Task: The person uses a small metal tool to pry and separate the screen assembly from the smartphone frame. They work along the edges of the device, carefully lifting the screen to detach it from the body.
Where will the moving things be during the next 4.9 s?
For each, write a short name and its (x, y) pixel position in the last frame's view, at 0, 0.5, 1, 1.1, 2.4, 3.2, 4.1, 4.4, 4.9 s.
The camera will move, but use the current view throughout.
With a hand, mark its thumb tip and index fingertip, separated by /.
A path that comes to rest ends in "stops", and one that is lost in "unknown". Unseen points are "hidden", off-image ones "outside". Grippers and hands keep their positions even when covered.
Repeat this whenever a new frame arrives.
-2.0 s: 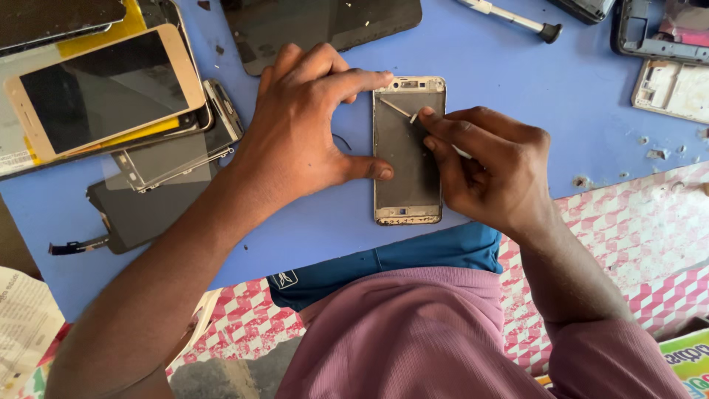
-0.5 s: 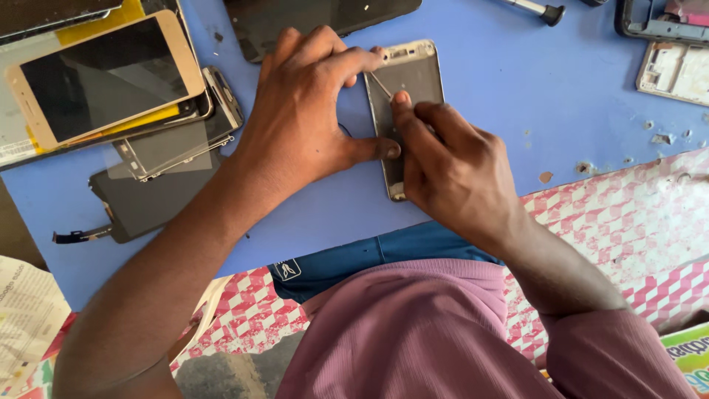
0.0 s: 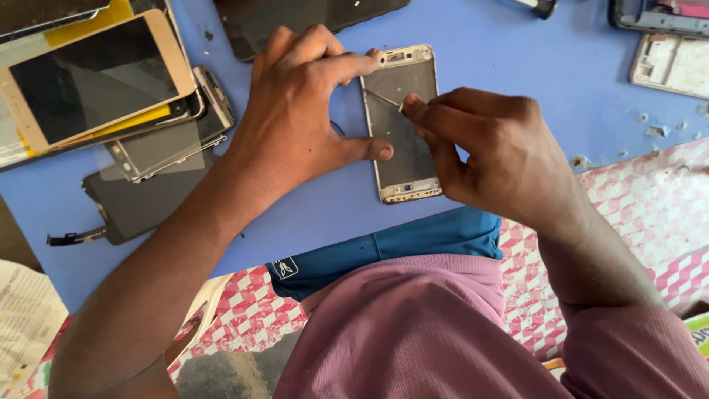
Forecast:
gold-edged smartphone frame with grey panel: (403, 124) (405, 124) (379, 135) (371, 133) (380, 127) stops
black and white precision screwdriver: (443, 129) (454, 110) (479, 92) (500, 92) (511, 74) (509, 58) (528, 45) (529, 41) (508, 49)
left hand: (383, 154)/(375, 59) (386, 156)/(379, 55) (342, 139)/(395, 58) (343, 127)/(399, 54) (391, 97)/(392, 83) (392, 99)/(389, 82) (388, 92)/(384, 85) (390, 95)/(387, 85) (388, 98)/(385, 85)
right hand: (436, 127)/(407, 110) (437, 108)/(418, 88) (449, 97)/(430, 81) (455, 94)/(440, 76) (488, 70)/(466, 75) (483, 59)/(466, 60) (487, 56)/(487, 54) (487, 58)/(481, 50) (469, 67)/(466, 57)

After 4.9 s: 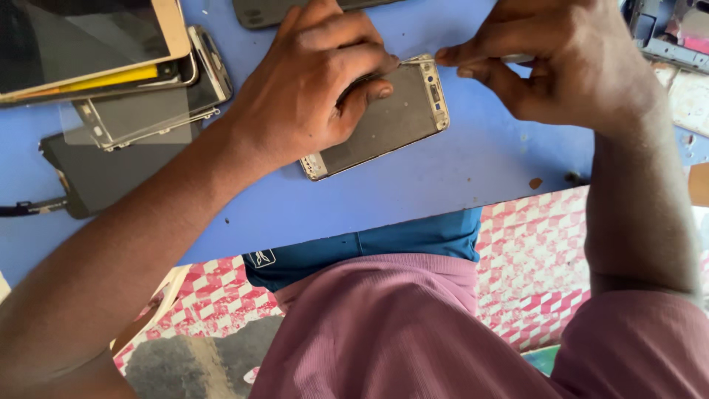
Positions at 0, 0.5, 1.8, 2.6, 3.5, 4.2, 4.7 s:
gold-edged smartphone frame with grey panel: (372, 117) (374, 117) (381, 115) (397, 121) (402, 125) (406, 118) (403, 114)
black and white precision screwdriver: (504, 58) (511, 60) (509, 80) (492, 119) (479, 131) (475, 122) (478, 111)
left hand: (381, 91)/(380, 77) (383, 90)/(381, 74) (383, 82)/(377, 65) (403, 90)/(380, 81) (413, 107)/(390, 86) (411, 100)/(394, 78) (408, 94)/(391, 69)
right hand: (464, 71)/(463, 60) (465, 59)/(460, 59) (473, 71)/(467, 58) (473, 101)/(456, 77) (466, 110)/(446, 88) (467, 101)/(451, 93) (465, 89)/(448, 70)

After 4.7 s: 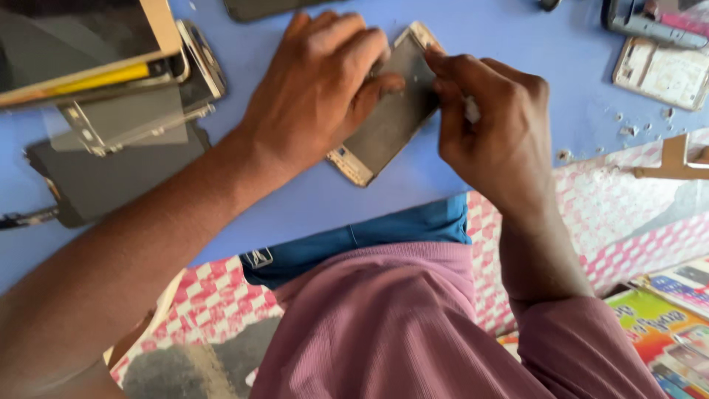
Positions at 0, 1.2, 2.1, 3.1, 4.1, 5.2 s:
black and white precision screwdriver: (463, 98) (467, 109) (449, 123) (472, 114) (443, 126) (465, 122)
left hand: (393, 84)/(375, 60) (397, 87)/(376, 66) (392, 89)/(378, 69) (395, 96)/(373, 75) (383, 88)/(365, 73) (394, 97)/(370, 77)
right hand: (449, 76)/(432, 58) (448, 90)/(433, 75) (423, 103)/(408, 85) (444, 85)/(433, 69) (425, 105)/(406, 90) (445, 98)/(430, 85)

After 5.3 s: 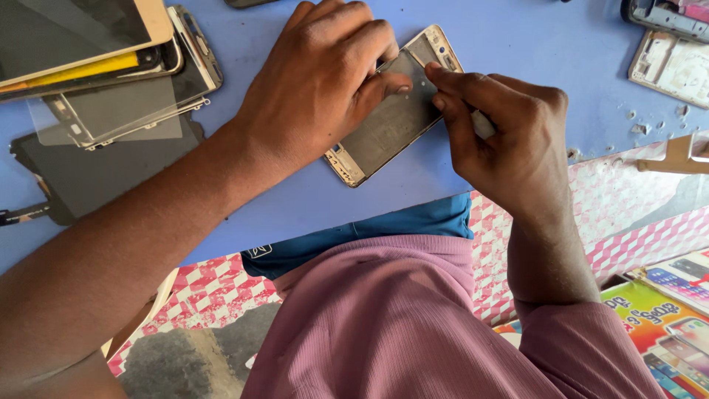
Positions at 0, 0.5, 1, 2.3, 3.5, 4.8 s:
black and white precision screwdriver: (470, 113) (470, 111) (455, 122) (501, 20) (510, 26) (511, 20)
left hand: (398, 89)/(373, 65) (403, 86)/(378, 62) (395, 81)/(377, 58) (354, 217)/outside (357, 233)/(431, 25) (371, 224)/(433, 3)
right hand: (445, 88)/(434, 69) (440, 88)/(432, 76) (428, 98)/(417, 83) (459, 44)/(450, 22) (463, 38)/(456, 35) (453, 27)/(444, 25)

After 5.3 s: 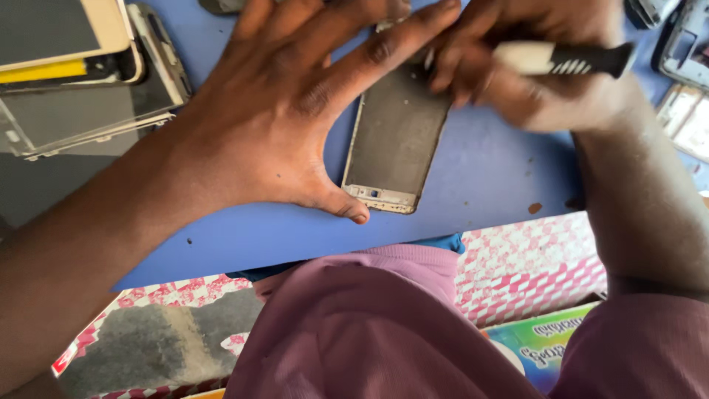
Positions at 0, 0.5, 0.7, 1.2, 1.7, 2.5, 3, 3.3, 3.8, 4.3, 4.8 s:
black and white precision screwdriver: (510, 57) (502, 71) (496, 92) (490, 100) (489, 95) (477, 123) (494, 94) (495, 89) (496, 88) (518, 59) (517, 55)
left hand: (359, 225)/(447, 11) (354, 233)/(436, 19) (354, 238)/(441, 17) (359, 231)/(445, 18) (359, 232)/(448, 11) (357, 230)/(436, 14) (353, 239)/(432, 25) (358, 234)/(438, 26) (362, 227)/(437, 28) (360, 227)/(442, 19) (359, 232)/(441, 20)
right hand: (472, 51)/(458, 53) (441, 65)/(450, 64) (435, 82)/(449, 76) (439, 82)/(429, 77) (445, 73)/(445, 75) (431, 106)/(439, 98) (421, 98)/(443, 88) (431, 89)/(446, 89) (427, 94)/(444, 95) (452, 61)/(456, 59) (444, 56)/(445, 56)

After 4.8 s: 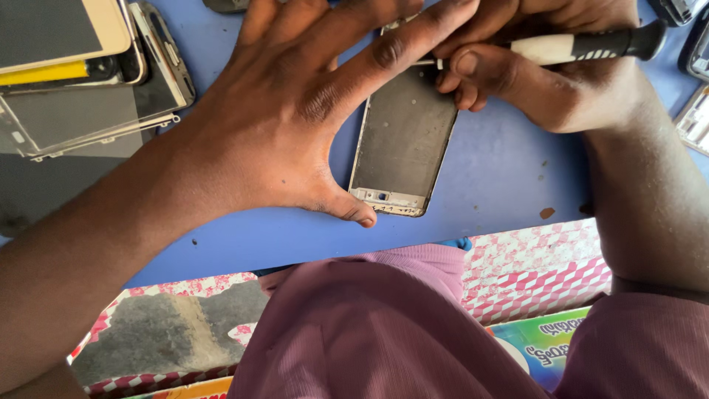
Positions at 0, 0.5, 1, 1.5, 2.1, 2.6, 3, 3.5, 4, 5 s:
black and white precision screwdriver: (532, 51) (523, 74) (518, 89) (549, 75) (523, 87) (519, 69) (506, 97) (499, 109) (525, 71) (523, 87)
left hand: (365, 229)/(454, 15) (370, 227)/(460, 22) (370, 221)/(445, 33) (370, 218)/(452, 12) (374, 229)/(477, 4) (373, 216)/(471, 1) (378, 211)/outside (378, 212)/(476, 6) (379, 212)/(472, 5) (388, 215)/(487, 3)
right hand: (456, 51)/(457, 51) (450, 77)/(460, 73) (448, 92)/(465, 90) (463, 91)/(465, 79) (458, 84)/(447, 61) (457, 65)/(447, 52) (451, 85)/(445, 65) (433, 101)/(425, 80) (463, 54)/(454, 56) (457, 85)/(446, 72)

